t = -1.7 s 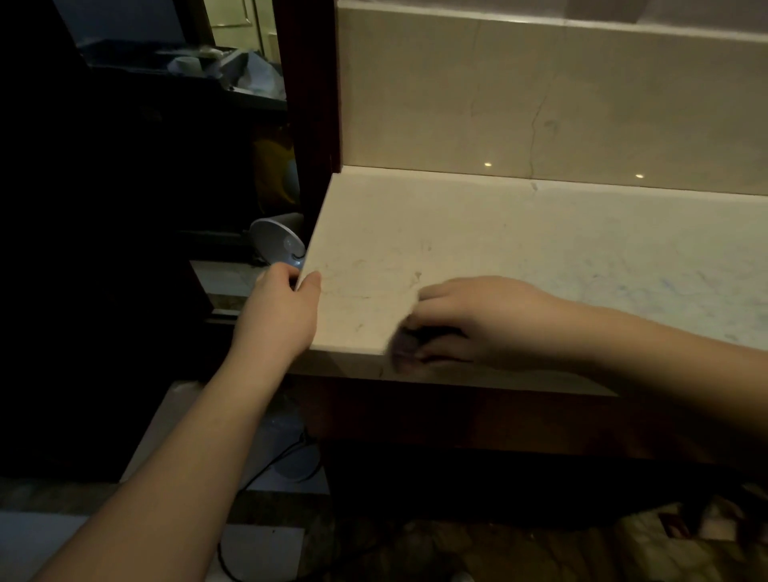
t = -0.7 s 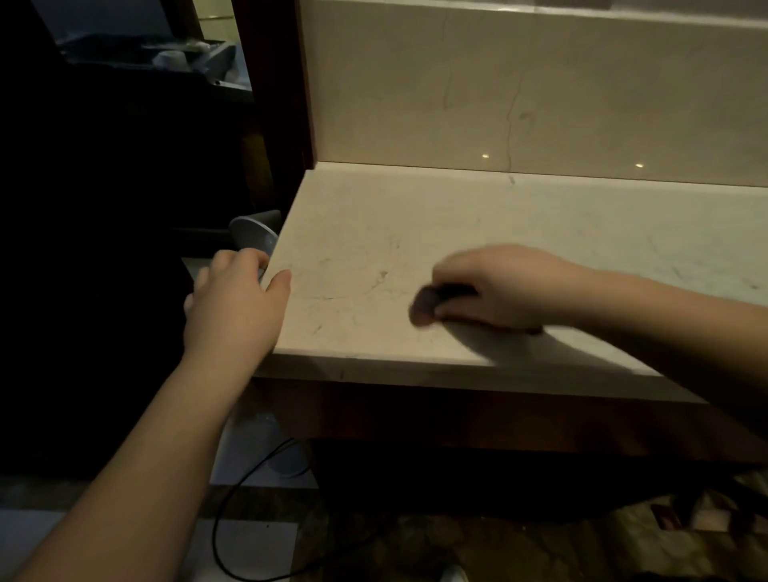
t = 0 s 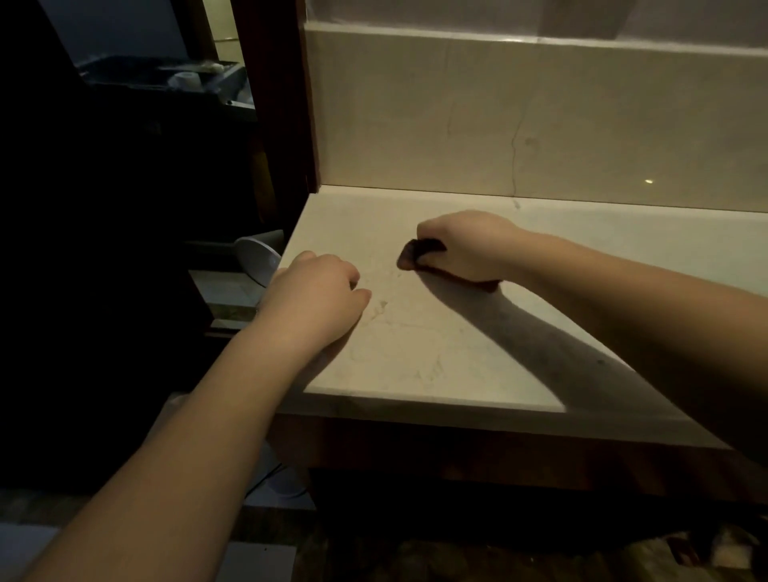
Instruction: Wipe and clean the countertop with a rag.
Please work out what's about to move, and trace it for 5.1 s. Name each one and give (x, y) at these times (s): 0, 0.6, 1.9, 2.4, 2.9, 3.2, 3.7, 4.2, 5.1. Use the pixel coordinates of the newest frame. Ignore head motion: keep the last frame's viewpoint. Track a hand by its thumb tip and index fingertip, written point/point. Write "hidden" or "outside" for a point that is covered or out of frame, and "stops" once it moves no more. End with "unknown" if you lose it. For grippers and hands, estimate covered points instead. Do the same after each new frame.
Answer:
dark purple-brown rag: (420, 251) (418, 230) (395, 185) (487, 192) (477, 213) (460, 240) (480, 282) (483, 303) (487, 280)
left hand: (364, 280)/(353, 284) (367, 274)/(351, 288) (372, 272)/(358, 282) (378, 268)/(361, 288) (382, 266)/(357, 287) (379, 268)/(355, 293) (379, 266)/(350, 295) (378, 268)/(349, 295) (378, 273)/(344, 298)
right hand: (419, 255)/(429, 249) (417, 234)/(425, 232) (399, 189)/(387, 194) (486, 191)/(480, 195) (477, 217)/(484, 215) (462, 243)/(468, 237) (479, 281)/(484, 272) (482, 311)/(488, 300) (487, 285)/(498, 276)

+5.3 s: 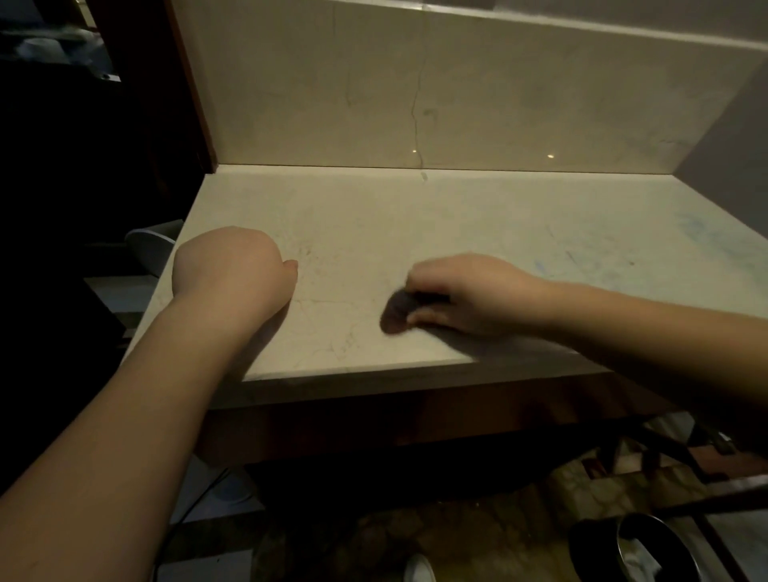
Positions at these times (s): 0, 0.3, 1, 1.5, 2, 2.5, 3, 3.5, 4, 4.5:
dark purple-brown rag: (406, 305) (433, 284) (443, 260) (459, 263) (472, 257) (474, 235) (468, 210) (422, 185) (462, 186) (451, 204)
left hand: (284, 251)/(248, 281) (291, 256)/(253, 282) (398, 271)/(376, 271) (394, 270)/(368, 291) (394, 267)/(365, 286) (396, 268)/(366, 282) (395, 269)/(366, 287) (394, 271)/(364, 287) (390, 269)/(365, 283) (394, 263)/(364, 279)
right hand: (406, 313)/(414, 298) (432, 291)/(434, 284) (442, 265)/(442, 253) (462, 267)/(465, 258) (470, 262)/(475, 254) (471, 242)/(480, 235) (465, 216)/(474, 211) (422, 188)/(430, 186) (462, 186)/(477, 191) (452, 207)/(462, 206)

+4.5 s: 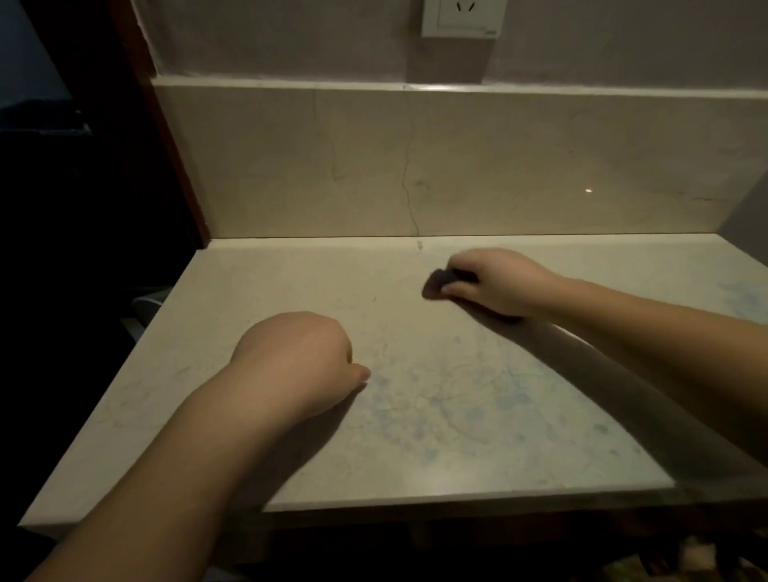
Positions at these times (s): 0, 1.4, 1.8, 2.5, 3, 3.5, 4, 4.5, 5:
dark purple-brown rag: (443, 280) (478, 280) (508, 370) (493, 351) (506, 358) (556, 351) (550, 345) (537, 304) (540, 283)
left hand: (365, 359)/(333, 374) (425, 365)/(394, 375) (427, 365)/(394, 373) (430, 364)/(392, 365) (430, 364)/(397, 374) (434, 362)/(401, 375) (486, 365)/(453, 372) (480, 362)/(444, 365) (480, 360)/(443, 360)
right hand: (443, 284)/(456, 281) (480, 285)/(488, 280) (507, 381)/(513, 367) (491, 357)/(503, 354) (502, 367)/(518, 363) (555, 357)/(564, 351) (548, 354)/(560, 345) (537, 312)/(541, 304) (537, 290)/(545, 286)

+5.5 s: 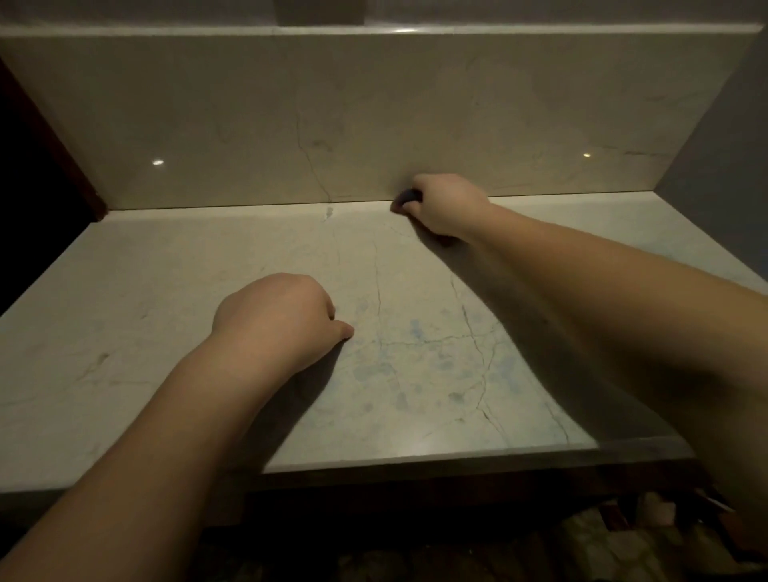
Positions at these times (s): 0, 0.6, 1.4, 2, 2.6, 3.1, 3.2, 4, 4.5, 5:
dark purple-brown rag: (407, 198) (492, 205) (476, 262) (461, 273) (458, 309) (528, 289) (524, 325) (584, 395) (575, 401) (536, 300)
left hand: (349, 318)/(324, 325) (359, 312)/(324, 330) (355, 320)/(325, 332) (419, 331)/(408, 314) (411, 342)/(407, 328) (406, 346)/(395, 342) (406, 346)/(397, 344) (408, 349)/(396, 351) (450, 354)/(418, 356) (504, 335)/(467, 338)
right hand: (395, 204)/(405, 204) (482, 212)/(487, 213) (476, 270)/(491, 261) (464, 279)/(473, 269) (456, 316)/(470, 306) (525, 298)/(538, 292) (524, 335)/(540, 330) (582, 406)/(610, 410) (577, 418)/(573, 399) (537, 306)/(549, 296)

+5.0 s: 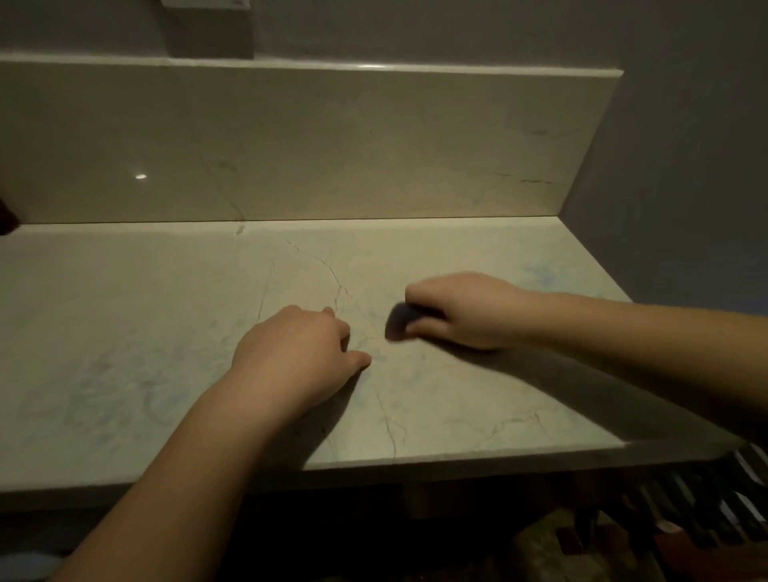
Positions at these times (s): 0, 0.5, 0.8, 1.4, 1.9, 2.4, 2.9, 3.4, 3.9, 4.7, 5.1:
dark purple-brown rag: (406, 317) (350, 272) (429, 218) (469, 219) (474, 225) (470, 277) (484, 347) (569, 340) (622, 381) (546, 236) (566, 243)
left hand: (369, 351)/(341, 354) (369, 348)/(341, 349) (367, 348)/(345, 340) (371, 348)/(334, 358) (371, 345)/(340, 348) (387, 346)/(356, 347) (418, 350)/(404, 330) (499, 358)/(472, 343) (521, 365)/(491, 341) (529, 359)/(505, 326) (524, 363)/(502, 329)
right hand: (406, 323)/(419, 313) (350, 276)/(362, 272) (422, 220)/(431, 220) (461, 224)/(471, 226) (470, 229)/(482, 229) (466, 286)/(478, 281) (482, 352)/(485, 343) (564, 346)/(575, 344) (631, 392)/(639, 382) (553, 237)/(552, 235) (570, 244)/(559, 232)

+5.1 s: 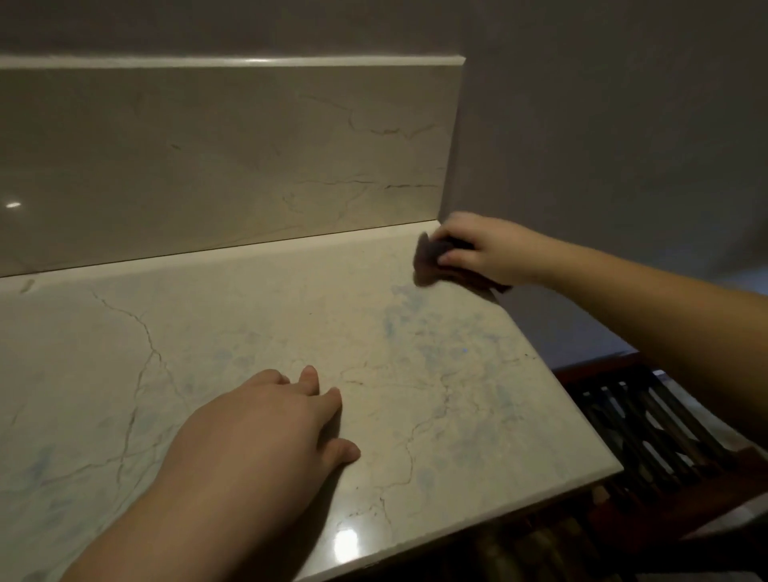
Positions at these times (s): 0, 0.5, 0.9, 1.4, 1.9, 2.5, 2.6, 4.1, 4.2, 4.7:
dark purple-brown rag: (436, 254) (452, 323) (455, 325) (413, 221) (407, 221) (403, 265) (413, 286) outside outside outside
left hand: (369, 429)/(357, 377) (366, 429)/(350, 379) (367, 432)/(350, 385) (365, 433)/(344, 389) (367, 434)/(346, 389) (366, 438)/(341, 401) (368, 437)/(347, 393) outside outside outside
right hand: (438, 256)/(428, 243) (458, 329)/(448, 322) (459, 332)/(455, 325) (416, 223)/(421, 221) (409, 222)/(416, 219) (409, 264)/(399, 253) (417, 286)/(405, 275) outside outside outside

